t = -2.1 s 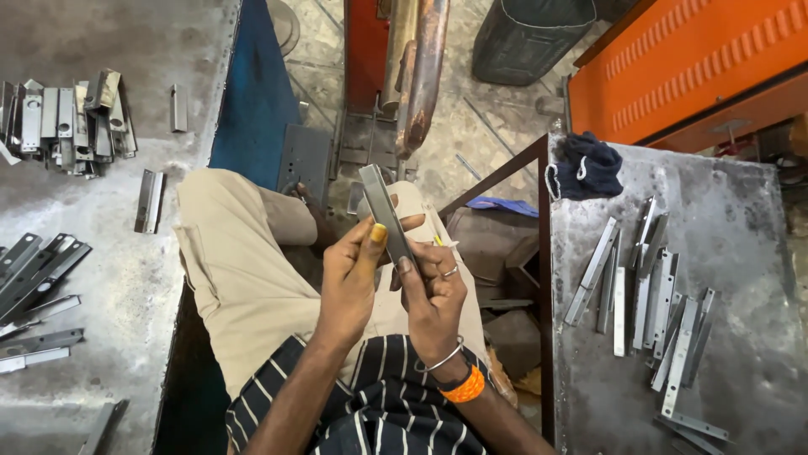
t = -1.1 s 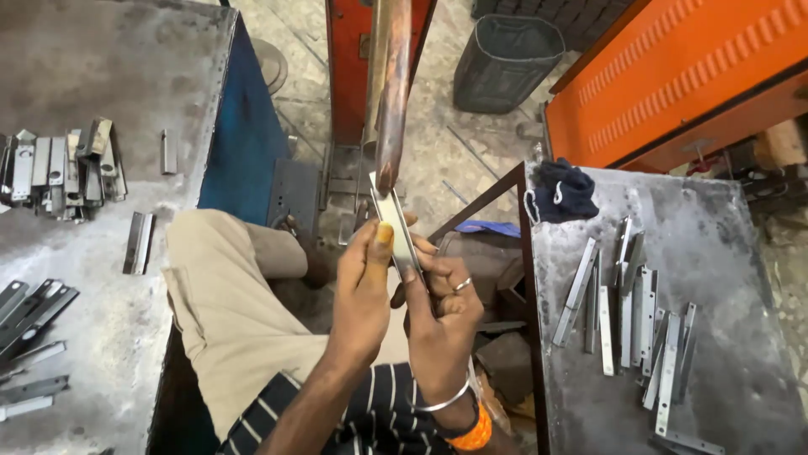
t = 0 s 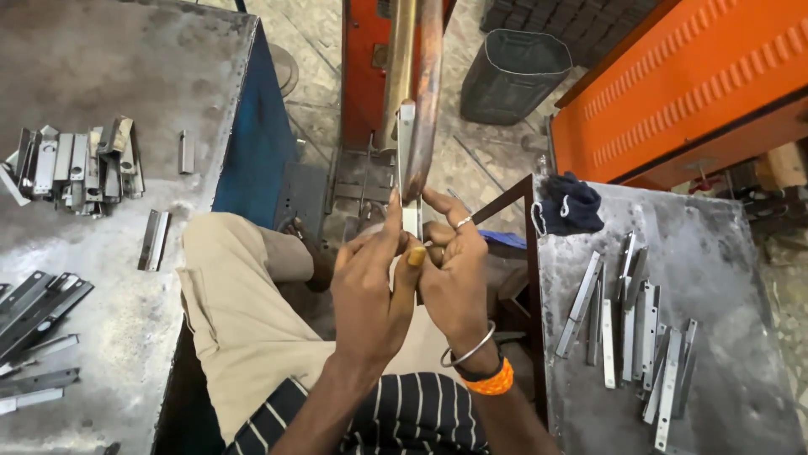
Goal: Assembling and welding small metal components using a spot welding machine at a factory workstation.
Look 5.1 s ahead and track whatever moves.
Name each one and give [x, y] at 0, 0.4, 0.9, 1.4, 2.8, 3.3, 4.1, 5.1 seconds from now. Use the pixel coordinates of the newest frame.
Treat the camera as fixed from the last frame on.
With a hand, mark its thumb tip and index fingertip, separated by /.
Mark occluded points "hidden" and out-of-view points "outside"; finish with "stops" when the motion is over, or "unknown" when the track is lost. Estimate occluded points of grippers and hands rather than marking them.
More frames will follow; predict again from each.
metal angle strip with short bracket: [408, 171] [402, 191] [362, 233] [175, 330] outside outside hidden hidden
short metal angle bracket: [158, 240] [158, 240] [158, 240] [158, 240] [172, 249] [162, 252] [415, 281] [429, 275]
left hand: [418, 249]/[392, 198] [415, 267]/[390, 219] [320, 259]/[340, 232] [178, 310]/[184, 305] [152, 260]/[149, 264] [143, 261]/[139, 269] [400, 300]/[400, 277] [436, 294]/[434, 277]
right hand: [406, 239]/[420, 192] [404, 261]/[417, 213] [365, 302]/[378, 256] [324, 347]/[324, 318] [339, 346]/[336, 319] [341, 345]/[340, 316] [415, 279]/[417, 290] [578, 272]/[596, 269]

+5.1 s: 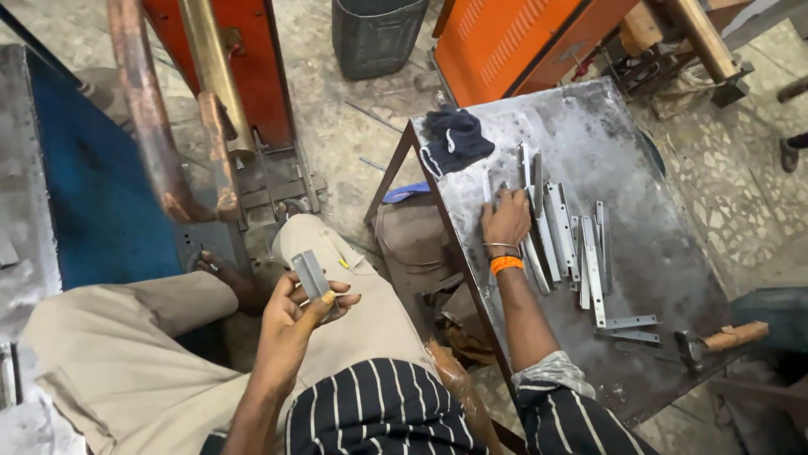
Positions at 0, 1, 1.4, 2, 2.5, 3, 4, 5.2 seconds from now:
long metal angle strip: [490, 202] [213, 297] [165, 329] [161, 319] [156, 324] [165, 320] [201, 305] [206, 244]
short metal angle bracket: [309, 276] [219, 311] [195, 321] [187, 308] [171, 308] [176, 306] hidden hidden
left hand: [325, 292]/[323, 273] [205, 319]/[222, 295] [177, 319]/[208, 286] [193, 321]/[226, 285] [183, 334]/[235, 294] [187, 337]/[235, 295] [218, 316]/[257, 275] [209, 262]/[219, 235]
right hand: [485, 204]/[500, 194] [262, 307]/[255, 290] [230, 351]/[216, 310] [242, 342]/[230, 307] [244, 343]/[235, 313] [255, 340]/[246, 312] [273, 335]/[268, 304] [259, 287]/[254, 225]

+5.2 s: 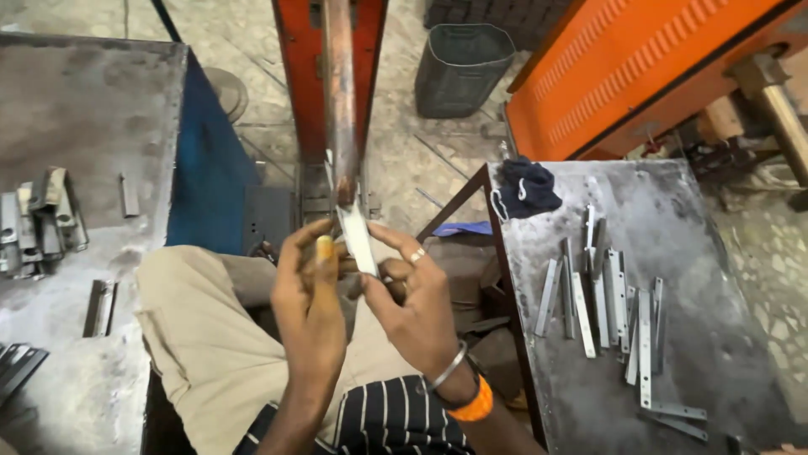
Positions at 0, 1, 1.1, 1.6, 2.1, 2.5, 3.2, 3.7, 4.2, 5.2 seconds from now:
long metal angle strip: [355, 234] [337, 224] [339, 230] [294, 287] [205, 292] hidden hidden hidden hidden hidden
short metal angle bracket: hidden hidden hidden [293, 249] [221, 260] hidden hidden hidden hidden hidden
long metal angle strip: [545, 297] [545, 297] [545, 297] [545, 297] [545, 297] [545, 297] [550, 283] [471, 255] [555, 272] [398, 291]
long metal angle strip: [553, 298] [553, 298] [553, 298] [553, 298] [553, 298] [553, 298] [556, 284] [473, 261] [551, 268] [552, 288]
left hand: [331, 250]/[336, 228] [380, 315]/[346, 269] [377, 322]/[348, 278] [298, 287]/[334, 260] [232, 284]/[246, 275] [139, 322]/[145, 312] [427, 294]/[432, 288] [425, 280]/[432, 273] [427, 287]/[435, 284] [397, 273]/[403, 264]
right hand: [364, 281]/[370, 226] [370, 292]/[372, 249] [373, 308]/[373, 266] [345, 335]/[349, 302] [323, 328]/[332, 314] [327, 319]/[330, 303] [550, 305]/[561, 308] [477, 278]/[474, 278] [561, 289]/[565, 285] [407, 314]/[405, 304]

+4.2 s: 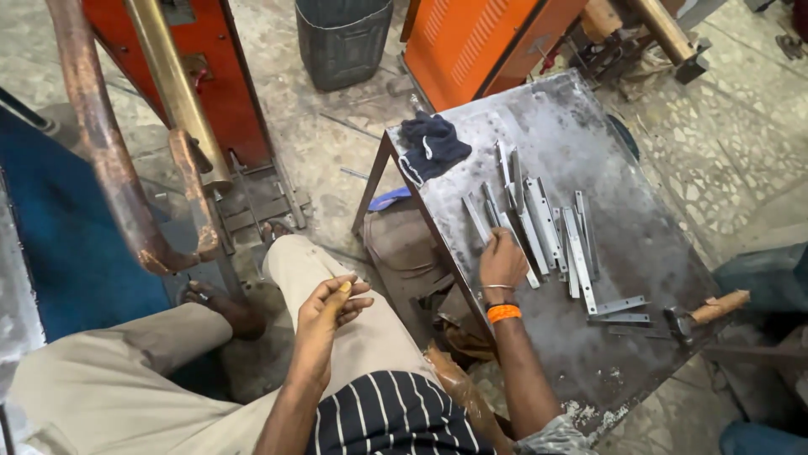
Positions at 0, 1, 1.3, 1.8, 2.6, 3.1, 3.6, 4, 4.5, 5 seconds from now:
long metal angle strip: [480, 222] [305, 305] [277, 329] [240, 353] [158, 393] [163, 340] [199, 305] [182, 311] [184, 326] [145, 343]
long metal angle strip: [476, 219] [484, 238] stops
short metal angle bracket: outside outside outside outside outside [83, 353] [161, 370] [126, 368] outside outside
short metal angle bracket: hidden hidden hidden hidden hidden outside outside outside outside [62, 395]
left hand: [343, 287]/[354, 278] [306, 282]/[315, 269] [249, 297]/[258, 280] outside outside [97, 357]/[98, 341] [190, 342]/[198, 323] [181, 341]/[190, 311] outside [69, 383]/[97, 362]
right hand: [491, 236]/[494, 231] [331, 321]/[328, 311] [298, 340]/[293, 329] [274, 353]/[271, 344] [214, 383]/[215, 369] [232, 337]/[227, 328] [242, 325]/[250, 298] [226, 328]/[240, 305] [232, 337]/[241, 320] [225, 338]/[216, 320]

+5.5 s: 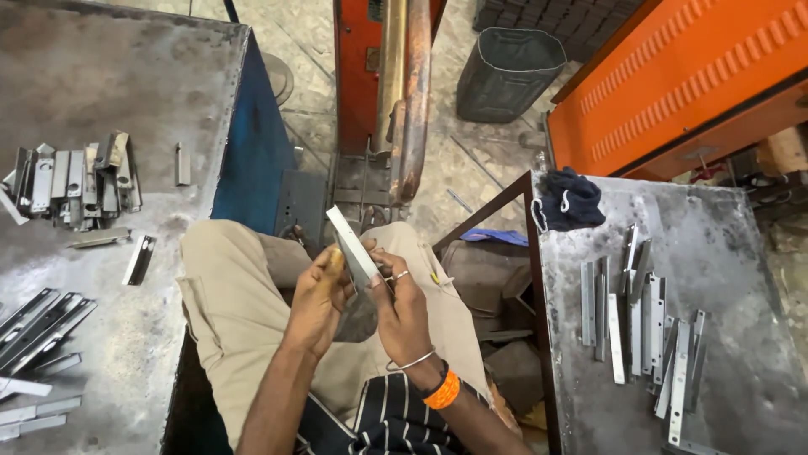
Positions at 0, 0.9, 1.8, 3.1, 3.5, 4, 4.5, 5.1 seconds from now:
long metal angle strip: [355, 248] [362, 248] [368, 247] [395, 238] [413, 232] [415, 234] [410, 208] [405, 173]
short metal angle bracket: [345, 250] [352, 249] [358, 248] hidden [418, 208] [420, 201] hidden hidden
left hand: [336, 252]/[357, 244] [355, 250]/[381, 240] [357, 251]/[383, 236] [387, 243]/[410, 222] [407, 224]/[433, 217] [408, 220]/[432, 213] [395, 207]/[393, 197] [427, 231]/[402, 185]
right hand: [375, 277]/[375, 254] [384, 287]/[384, 274] [387, 286]/[391, 279] [410, 284]/[417, 278] [425, 273]/[433, 268] [425, 267]/[432, 260] [418, 260]/[429, 226] [416, 224]/[423, 195]

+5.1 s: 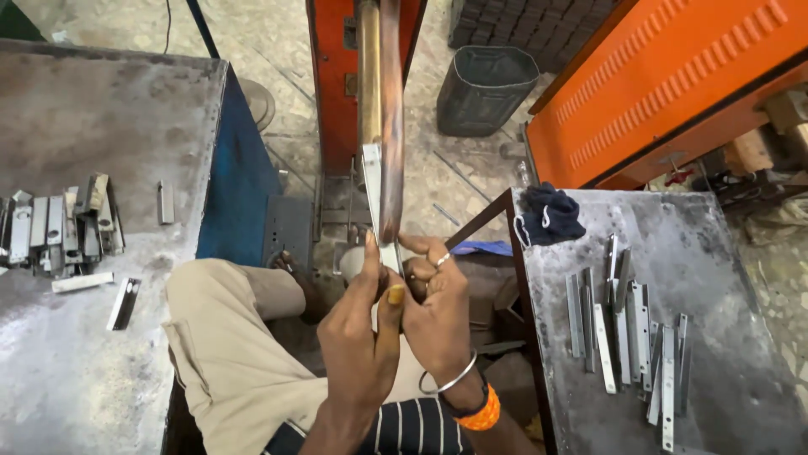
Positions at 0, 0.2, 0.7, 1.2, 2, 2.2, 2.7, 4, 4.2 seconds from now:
long metal angle strip: [379, 212] [381, 216] [383, 251] [127, 326] outside outside outside hidden hidden
long metal angle strip: [576, 316] [576, 316] [576, 316] [576, 316] [576, 316] [576, 316] [576, 316] [553, 307] [508, 306]
short metal angle bracket: [124, 303] [124, 303] [124, 303] [124, 303] [114, 304] [119, 317] [309, 336] [434, 326] [422, 318]
left hand: [399, 286]/[370, 238] [402, 300]/[376, 252] [337, 301]/[351, 273] [150, 340]/[142, 343] [130, 309]/[111, 310] [115, 321]/[108, 326] [291, 335]/[290, 331] [402, 310]/[414, 301] [394, 306]/[402, 290]
right hand: [389, 272]/[395, 242] [390, 281]/[398, 253] [386, 327]/[397, 298] [312, 404]/[314, 377] [317, 407]/[319, 374] [311, 409]/[311, 377] [326, 351]/[329, 318] [553, 324]/[560, 328] [503, 314]/[503, 314]

